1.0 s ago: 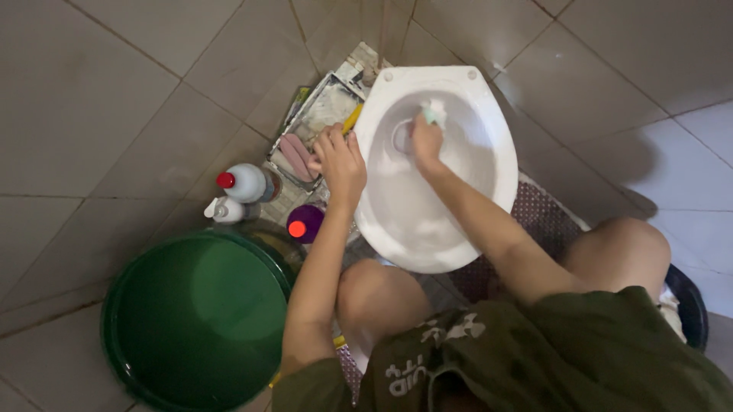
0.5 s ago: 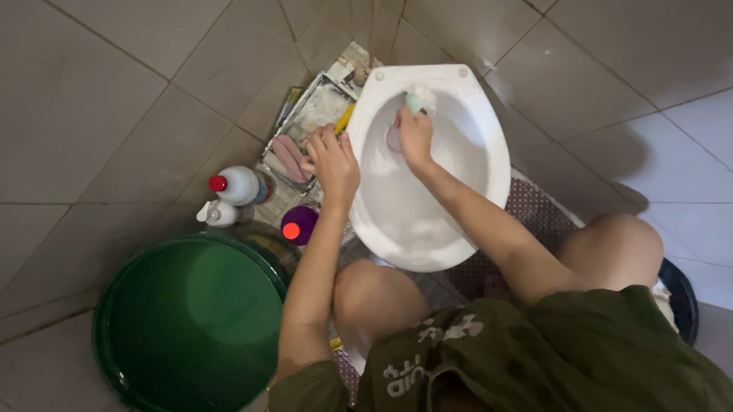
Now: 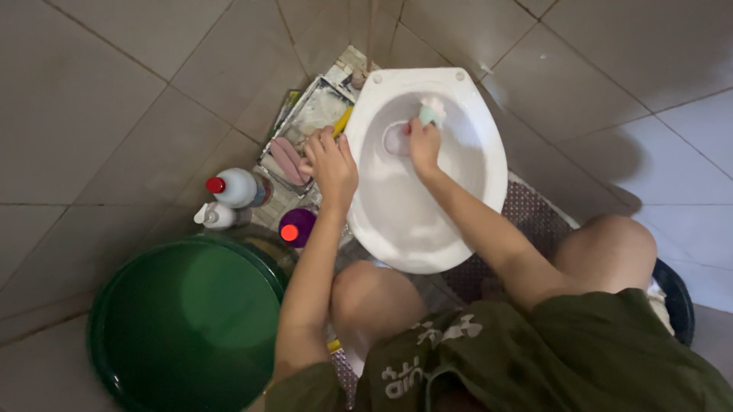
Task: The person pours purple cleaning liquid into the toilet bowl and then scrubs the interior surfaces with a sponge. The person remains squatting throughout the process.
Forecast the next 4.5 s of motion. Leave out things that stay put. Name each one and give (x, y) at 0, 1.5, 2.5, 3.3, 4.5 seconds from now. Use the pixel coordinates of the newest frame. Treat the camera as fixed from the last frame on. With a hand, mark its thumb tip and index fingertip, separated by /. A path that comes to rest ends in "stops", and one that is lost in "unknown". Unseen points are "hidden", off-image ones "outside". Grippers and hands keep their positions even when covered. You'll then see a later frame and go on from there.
light green sponge: (431, 112) (420, 107) (376, 171) (418, 168) hidden
right hand: (413, 116)/(406, 129) (405, 111)/(407, 137) (371, 152)/(375, 156) (394, 200)/(400, 191) (416, 229)/(422, 224)

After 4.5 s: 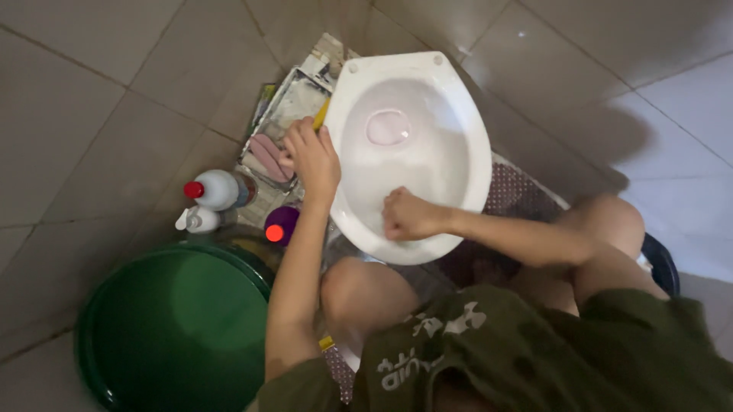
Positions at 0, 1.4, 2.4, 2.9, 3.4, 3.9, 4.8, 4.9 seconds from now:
light green sponge: hidden hidden hidden (437, 154) (440, 163) (442, 173) (415, 190) hidden
right hand: (403, 220)/(409, 213) (402, 228)/(410, 222) (411, 230)/(420, 223) (417, 212)/(424, 206) (412, 233)/(420, 226) (420, 221)/(428, 214) (408, 224)/(413, 220) (406, 223)/(411, 217)

